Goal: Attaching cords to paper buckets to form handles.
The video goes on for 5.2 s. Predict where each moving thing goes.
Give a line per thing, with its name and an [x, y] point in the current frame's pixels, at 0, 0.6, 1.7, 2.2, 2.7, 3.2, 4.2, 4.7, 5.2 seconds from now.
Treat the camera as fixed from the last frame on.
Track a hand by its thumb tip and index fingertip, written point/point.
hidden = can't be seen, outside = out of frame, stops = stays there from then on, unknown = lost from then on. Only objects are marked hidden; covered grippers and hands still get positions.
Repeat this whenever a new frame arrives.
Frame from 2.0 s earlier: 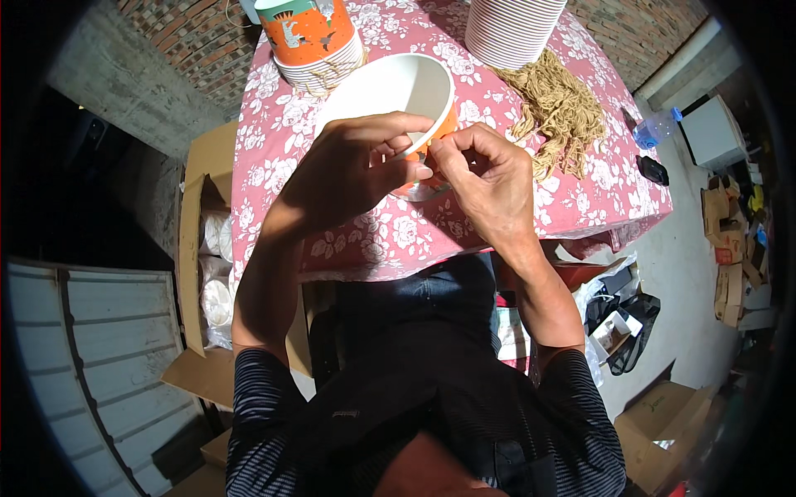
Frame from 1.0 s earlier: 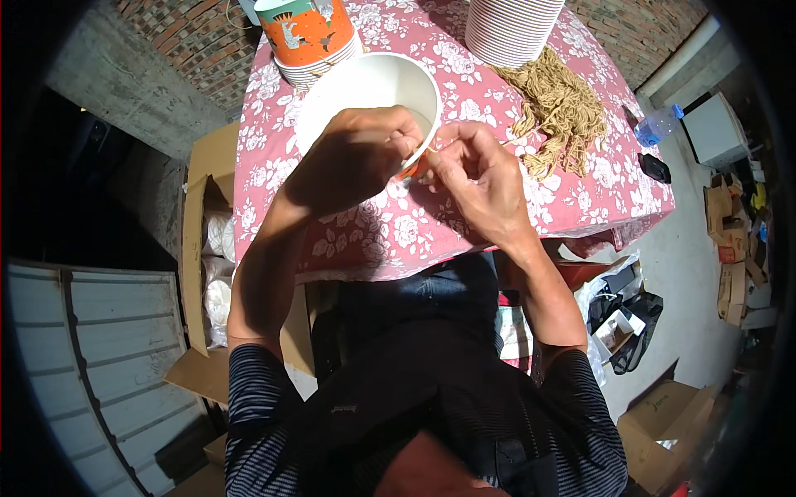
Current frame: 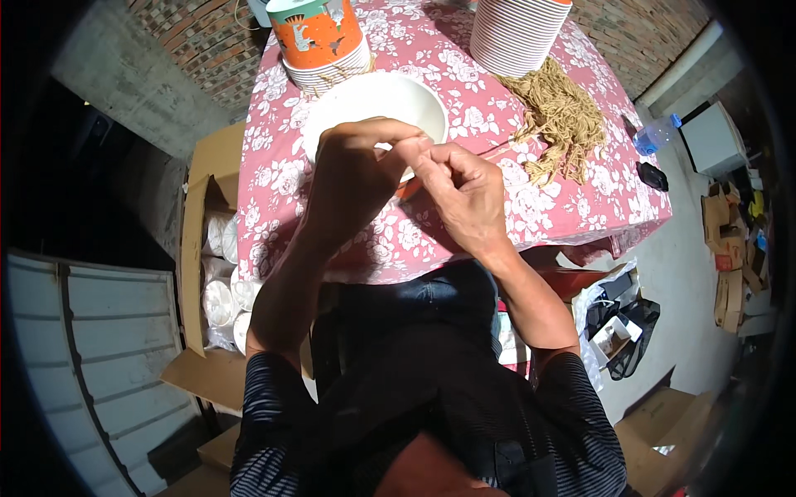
tan cord: [420, 149] hidden [460, 154] [463, 160] [471, 161] [461, 173] [465, 164] [470, 158] [443, 168]
small tangle of tan cords: hidden hidden [473, 192] [478, 197] [485, 197] [488, 208] hidden hidden [560, 175]
left hand: [418, 149]/[419, 146] [457, 161]/[447, 161] [460, 141]/[454, 148] [462, 175]/[473, 156] [463, 160]/[456, 157] [457, 162]/[453, 156] [461, 160]/[454, 173] [453, 173]/[466, 169] [445, 169]/[434, 169]
right hand: [419, 158]/[415, 164] [500, 167]/[502, 164] [466, 165]/[461, 167] [478, 176]/[476, 184] [489, 168]/[478, 174] [469, 176]/[467, 179] [472, 176]/[478, 167] [493, 155]/[495, 165] [571, 148]/[568, 170]

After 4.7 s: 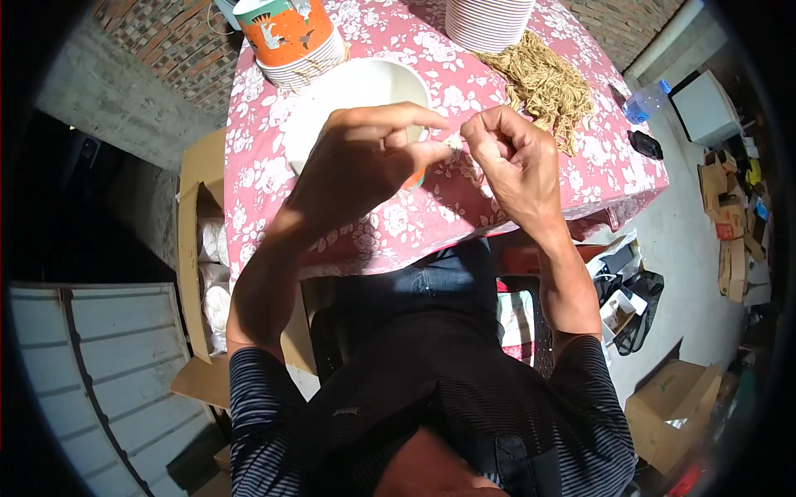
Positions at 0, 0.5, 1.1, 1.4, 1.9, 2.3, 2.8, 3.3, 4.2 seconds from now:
orange paper bucket with white interior: [362, 112] [362, 112] [362, 112] [362, 112] [343, 116] [392, 112] [401, 107] [418, 130] [420, 116]
tan cord: [448, 137] [422, 149] [399, 132] [403, 137] [397, 146] [400, 108] [404, 60] stops
tan cord: hidden hidden hidden hidden [473, 121] [593, 121] [593, 86] [625, 58] [459, 164]
small tangle of tan cords: hidden [544, 145] [590, 114] hidden hidden hidden hidden hidden hidden
left hand: [428, 153]/[442, 147] [419, 149]/[408, 150] [371, 130]/[371, 126] [391, 140]/[391, 135] [384, 160]/[380, 156] [324, 134]/[329, 126] [443, 164]/[449, 138] [383, 179]/[387, 174] [426, 162]/[417, 149]
right hand: [470, 130]/[473, 141] [553, 116]/[553, 140] [592, 108]/[592, 101] [464, 168]/[463, 125] [531, 116]/[521, 124] [617, 104]/[596, 62] [596, 67]/[598, 24] [656, 58]/[647, 46] [466, 172]/[458, 191]

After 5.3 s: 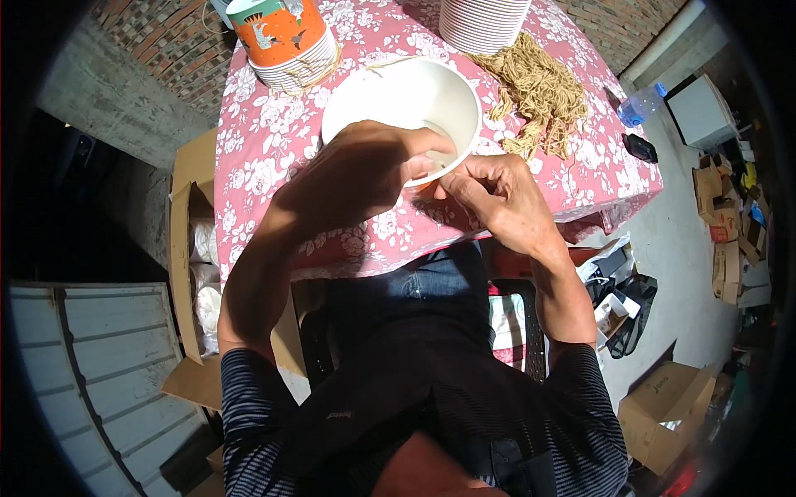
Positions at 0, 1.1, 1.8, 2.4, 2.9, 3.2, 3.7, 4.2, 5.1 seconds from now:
orange paper bucket with white interior: [405, 122] [391, 123] [377, 123] [410, 83] [430, 89] [430, 124] stops
tan cord: [389, 62] [389, 62] [389, 62] [409, 62] [425, 62] [445, 73] [445, 77] [446, 81] [457, 85]
tan cord: [440, 170] [437, 148] [442, 150] [450, 141] [468, 128] [444, 112] [447, 120] [440, 151] [449, 143]
left hand: [428, 166]/[442, 144] [419, 136]/[410, 142] [426, 157]/[426, 155] [439, 141]/[432, 143] [464, 142]/[462, 147] [435, 113]/[435, 121] [437, 124]/[433, 128] [437, 122]/[432, 118] [429, 127]/[428, 122]
right hand: [454, 179]/[445, 198] [437, 165]/[433, 168] [438, 157]/[442, 136] [489, 126]/[491, 106] [479, 108]/[474, 100] [464, 117]/[459, 114] [440, 145]/[443, 139] [444, 155]/[447, 157] [445, 151]/[453, 165]

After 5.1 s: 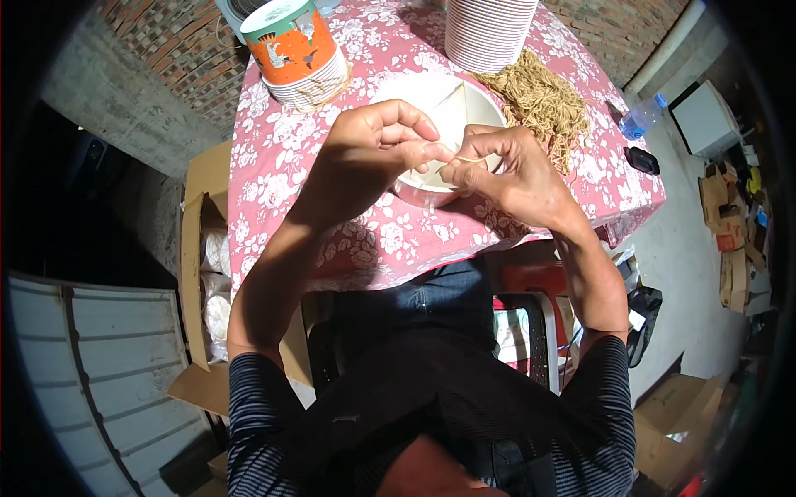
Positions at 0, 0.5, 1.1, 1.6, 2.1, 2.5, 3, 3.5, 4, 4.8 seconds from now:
tan cord: [460, 106] [456, 108] [445, 96] [441, 99] [450, 102] [450, 100] [445, 105] stops
tan cord: [453, 162] [443, 160] [433, 148] [436, 154] [436, 162] [442, 158] [429, 170] [421, 169] [428, 158] [426, 173]
left hand: [433, 147]/[433, 142] [423, 157]/[430, 153] [427, 147]/[426, 155] [430, 140]/[429, 138] [432, 165]/[437, 145] [428, 162]/[430, 157] [420, 155]/[422, 153] [406, 148]/[412, 152] [404, 151]/[414, 149] [426, 156]/[424, 158]
right hand: [449, 169]/[457, 182] [459, 148]/[453, 164] [456, 152]/[453, 144] [442, 167]/[453, 168] [448, 162]/[459, 173] [446, 157]/[442, 140] [444, 162]/[462, 174] [435, 159]/[443, 168] [444, 161]/[435, 160] [454, 167]/[452, 163]

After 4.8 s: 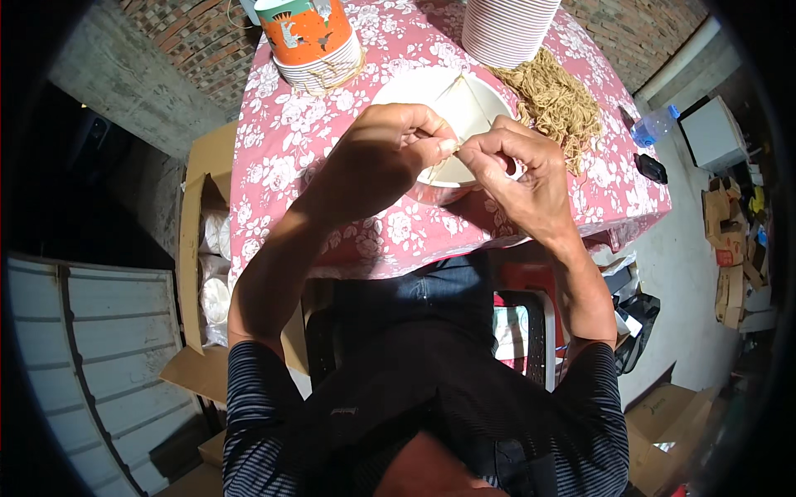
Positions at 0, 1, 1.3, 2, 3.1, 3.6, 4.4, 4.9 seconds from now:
orange paper bucket with white interior: [445, 133] [451, 149] [394, 135] outside [307, 17] stops
orange paper bucket with white interior: hidden outside outside outside outside outside [400, 110] [414, 104]
tan cord: [442, 164] [480, 136] [409, 101] hidden hidden hidden hidden hidden
left hand: [443, 147]/[439, 149] [424, 180]/[424, 173] [345, 70]/[339, 65] outside [506, 7]/[507, 3] [507, 2]/outside [391, 126]/[407, 111] [404, 153]/[434, 128]
right hand: [471, 160]/[468, 156] [540, 89]/[537, 94] [451, 209]/[485, 144] outside outside unknown

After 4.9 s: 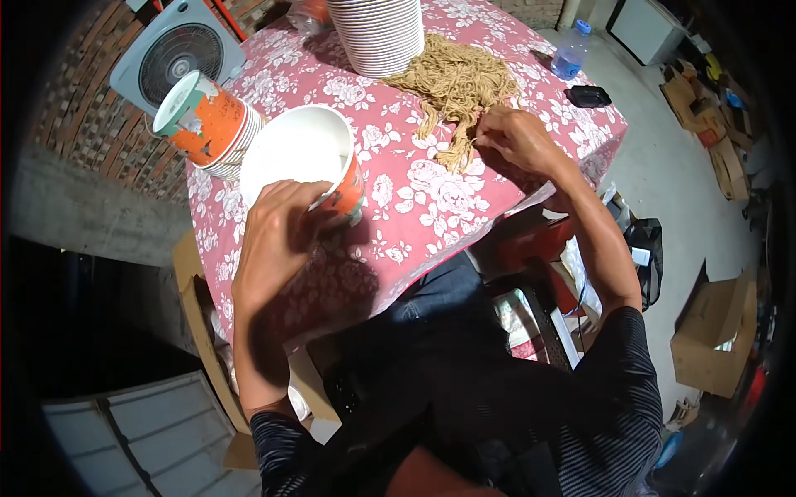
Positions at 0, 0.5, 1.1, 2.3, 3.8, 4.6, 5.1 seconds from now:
orange paper bucket with white interior: [306, 168] [296, 171] [298, 172] [316, 172] [329, 180] [324, 175] [324, 175]
tan cord: [474, 140] [377, 179] [355, 195] [360, 201] [371, 195] [384, 187] [373, 196]
left hand: [317, 215]/[329, 183] [322, 194]/[316, 163] [336, 206]/[324, 167] [340, 189]/[341, 197] [355, 175]/[363, 162] [369, 197]/[368, 192] [360, 197]/[359, 194]
right hand: [483, 139]/[484, 134] [390, 172]/[387, 175] [368, 201]/[367, 209] [376, 198]/[377, 173] [389, 191]/[391, 185] [379, 198]/[377, 184] [375, 206]/[375, 194]

